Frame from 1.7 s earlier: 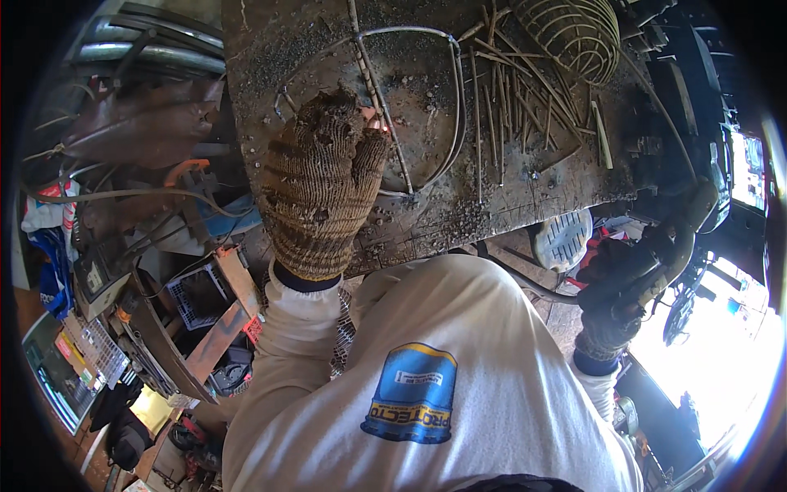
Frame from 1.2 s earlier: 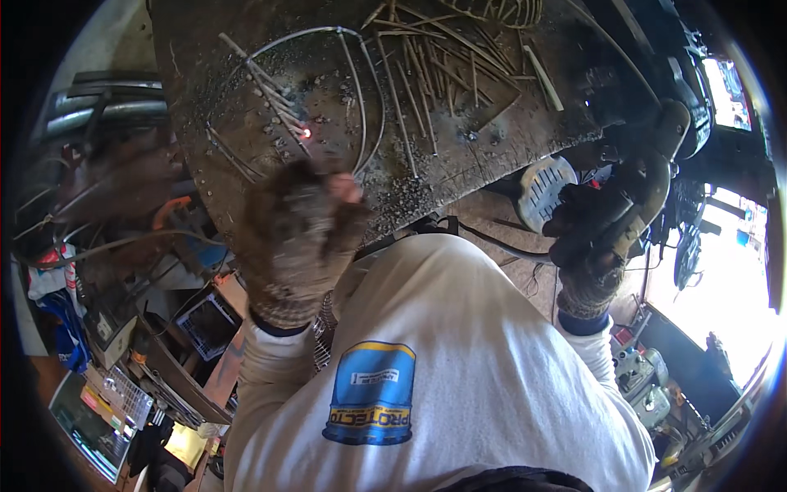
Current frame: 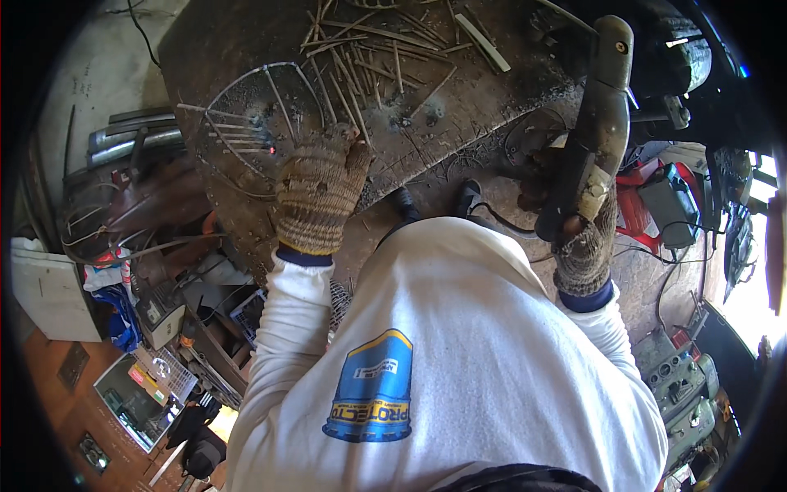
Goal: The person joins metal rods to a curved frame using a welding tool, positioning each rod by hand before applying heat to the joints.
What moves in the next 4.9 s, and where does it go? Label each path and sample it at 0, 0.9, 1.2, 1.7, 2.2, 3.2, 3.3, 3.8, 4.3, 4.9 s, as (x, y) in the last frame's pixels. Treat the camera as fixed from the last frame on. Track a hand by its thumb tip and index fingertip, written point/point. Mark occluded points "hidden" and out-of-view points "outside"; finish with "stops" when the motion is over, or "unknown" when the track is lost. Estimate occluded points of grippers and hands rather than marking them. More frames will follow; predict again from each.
welding electrode holder with electrode: (599, 129) (604, 131) (596, 129) (593, 127) (597, 129) (600, 125) (599, 124) (589, 119) (586, 108) (594, 119)
short metal rod: hidden (356, 115) (362, 135) (371, 129) (377, 112) (377, 111) (377, 113) (376, 111) (373, 120) (373, 120)
left hand: (355, 148)/(346, 132) (330, 134)/(329, 126) (332, 159)/(331, 151) (357, 161)/(353, 152) (370, 144)/(350, 131) (376, 143)/(356, 131) (385, 146)/(364, 133) (386, 153)/(367, 137) (408, 95)/(402, 64) (420, 54)/(417, 52)
right hand: (578, 226)/(574, 143) (572, 216)/(586, 142) (570, 217)/(572, 143) (571, 217)/(571, 140) (575, 216)/(573, 139) (597, 210)/(572, 134) (596, 209)/(573, 135) (574, 207)/(574, 124) (566, 195)/(572, 124) (579, 201)/(572, 125)

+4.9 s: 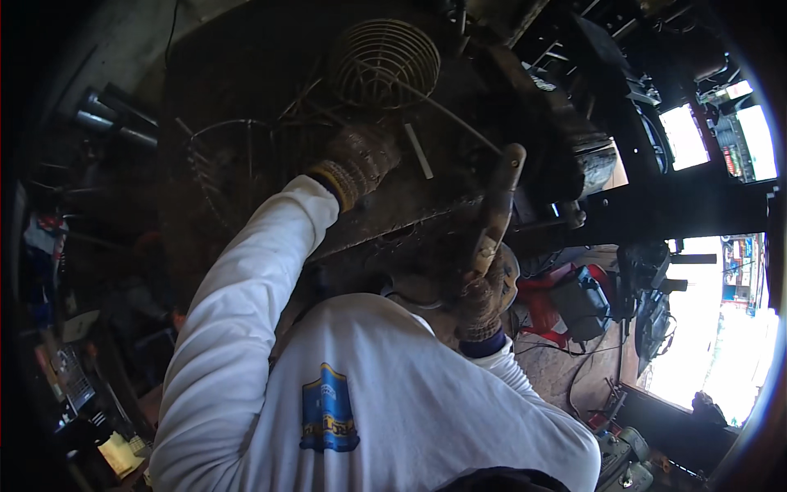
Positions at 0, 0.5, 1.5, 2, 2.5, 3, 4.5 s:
welding electrode holder with electrode: (496, 215) (505, 216) (482, 218) (449, 237) (452, 227) (463, 224) (465, 227)
short metal rod: hidden (321, 121) (186, 200) (217, 189) stops
left hand: (378, 150)/(376, 148) (313, 117)/(315, 116) (184, 204)/(175, 191) (216, 195)/(211, 184) stops
right hand: (475, 273)/(480, 221) (485, 263)/(480, 235) (457, 283)/(463, 234) (417, 298)/(429, 248) (423, 288)/(433, 243) (433, 285)/(442, 240) (435, 287)/(445, 243)

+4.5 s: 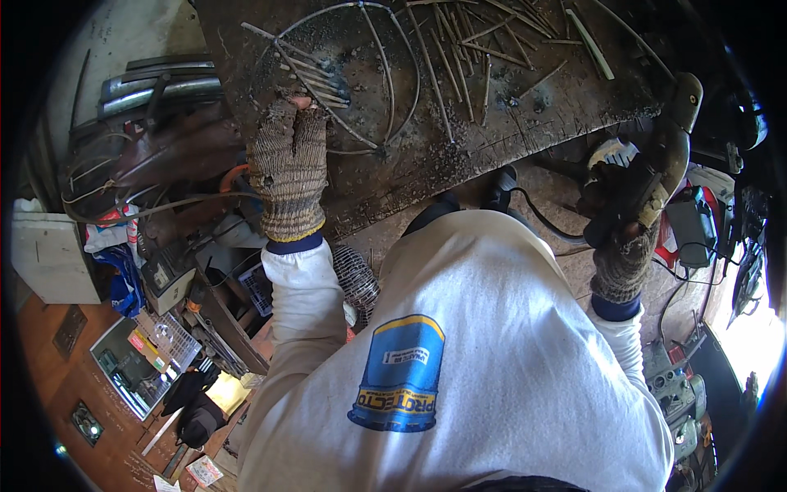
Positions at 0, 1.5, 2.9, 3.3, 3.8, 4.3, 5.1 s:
welding electrode holder with electrode: (662, 160) (669, 181) (671, 168) (668, 164) (664, 159) (659, 154) (669, 154)
short metal rod: (321, 103) (509, 68) stops
thin metal rod: hidden hidden (468, 119) (434, 128) (445, 135) (447, 150) (316, 145)
left hand: (315, 114)/(305, 105) (408, 85)/(394, 73) (438, 153)/(447, 139) (421, 166)/(408, 142) (409, 172)/(385, 164) (400, 176)/(383, 160) (280, 192)/(276, 180)
right hand: (637, 231)/(629, 166) (641, 242)/(633, 183) (650, 230)/(643, 169) (648, 226)/(639, 164) (640, 228)/(644, 163) (639, 208)/(643, 165) (647, 221)/(637, 158)

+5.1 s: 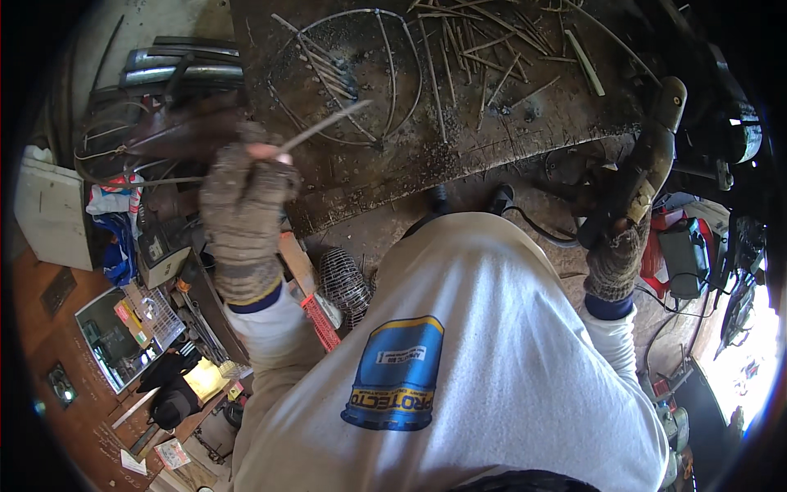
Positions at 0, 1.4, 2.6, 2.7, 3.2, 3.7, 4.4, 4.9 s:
thin metal rod: (320, 127) (332, 96) (328, 94) (329, 93) (331, 96) stops
left hand: (282, 163)/(280, 153) (324, 101)/(314, 90) (323, 105)/(310, 89) (322, 105)/(310, 89) (321, 103)/(314, 89) stops
right hand: (625, 221)/(620, 167) (613, 220)/(619, 166) (611, 222)/(616, 171) (611, 221)/(617, 172) (611, 218)/(617, 167) (612, 219)/(614, 165) (614, 229)/(617, 173) (608, 239)/(615, 178)

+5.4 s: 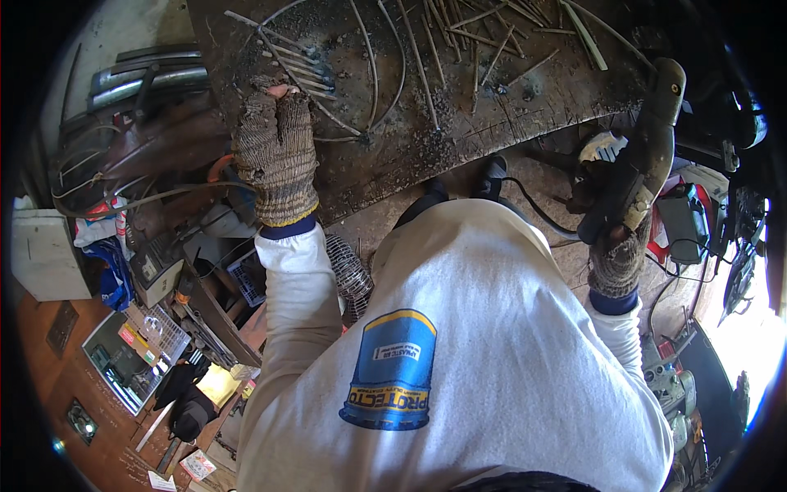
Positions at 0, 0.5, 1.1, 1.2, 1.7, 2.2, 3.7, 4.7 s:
welding electrode holder with electrode: (648, 148) (647, 149) (640, 152) (637, 153) (612, 164) (583, 161) (543, 152) (548, 148)
left hand: (297, 98)/(285, 90) (295, 98)/(286, 90) (255, 101)/(265, 80) (257, 104)/(267, 82) (254, 103)/(264, 84) (243, 106)/(261, 85) (268, 98)/(269, 81) (284, 95)/(277, 77)
right hand: (618, 236)/(621, 163) (618, 235)/(627, 163) (613, 247)/(623, 168) (608, 251)/(621, 169) (589, 277)/(605, 165) (571, 276)/(593, 164) (535, 264)/(584, 144) (538, 266)/(583, 146)

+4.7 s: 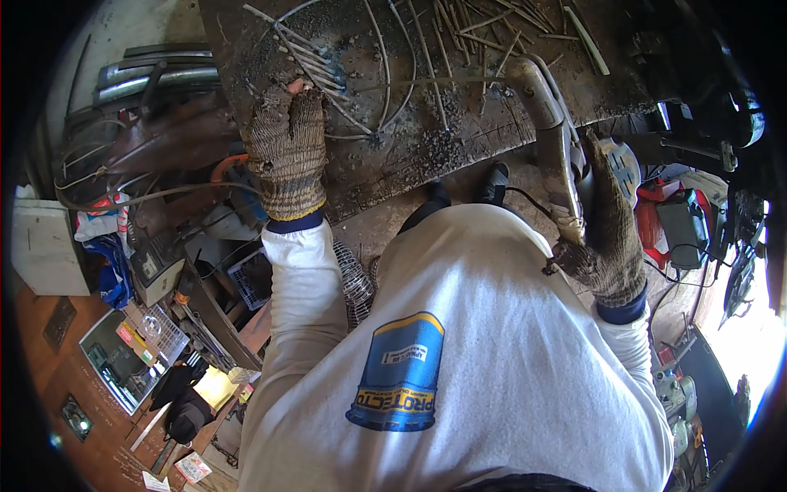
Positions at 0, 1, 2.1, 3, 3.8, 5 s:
welding electrode holder with electrode: (555, 148) (549, 145) (540, 144) (553, 141) (540, 141) (556, 143)
left hand: (295, 92)/(289, 74) (283, 93)/(284, 72) (311, 91)/(303, 79) stops
right hand: (545, 262)/(587, 147) (543, 256)/(585, 144) (536, 249)/(583, 141) (542, 251)/(589, 140) (533, 251)/(576, 143) (540, 261)/(591, 143)

